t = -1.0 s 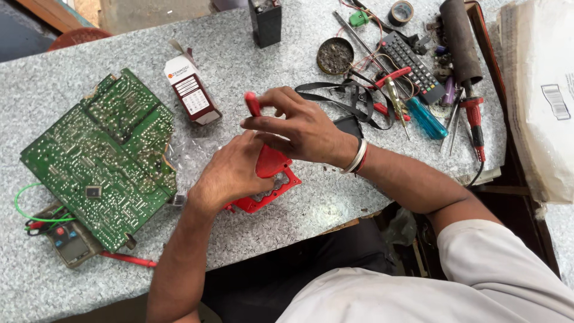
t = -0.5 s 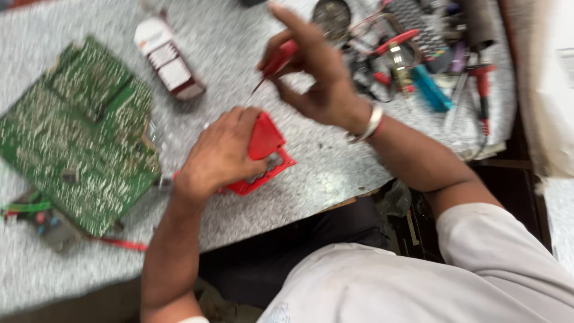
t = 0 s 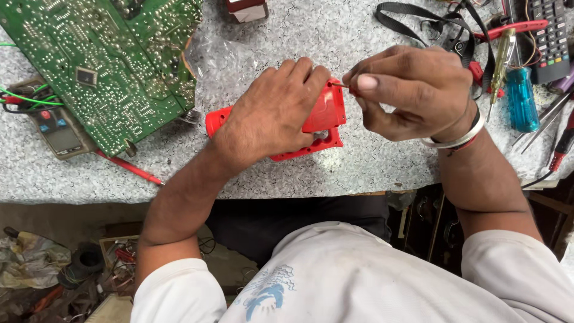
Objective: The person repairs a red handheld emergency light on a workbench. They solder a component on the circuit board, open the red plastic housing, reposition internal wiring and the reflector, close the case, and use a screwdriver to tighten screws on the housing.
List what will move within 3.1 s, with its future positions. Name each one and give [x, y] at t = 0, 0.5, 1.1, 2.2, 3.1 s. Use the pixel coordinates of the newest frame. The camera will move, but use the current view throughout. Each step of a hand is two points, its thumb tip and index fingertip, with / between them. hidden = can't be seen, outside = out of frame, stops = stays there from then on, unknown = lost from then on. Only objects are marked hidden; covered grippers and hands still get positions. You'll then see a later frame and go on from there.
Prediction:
red-handled screwdriver: [353, 87] [338, 87] hidden [364, 97] [350, 90]
red plastic emergency light: [300, 124] [298, 130] [299, 136] [309, 139] [298, 139]
left hand: [308, 136]/[321, 74] [307, 144]/[321, 77] [311, 148]/[330, 97] [318, 153]/[333, 99] [336, 138]/[325, 95]
right hand: [355, 85]/[353, 77] [349, 91]/[337, 78] [338, 116]/[320, 96] [350, 112]/[343, 68] [339, 96]/[337, 67]

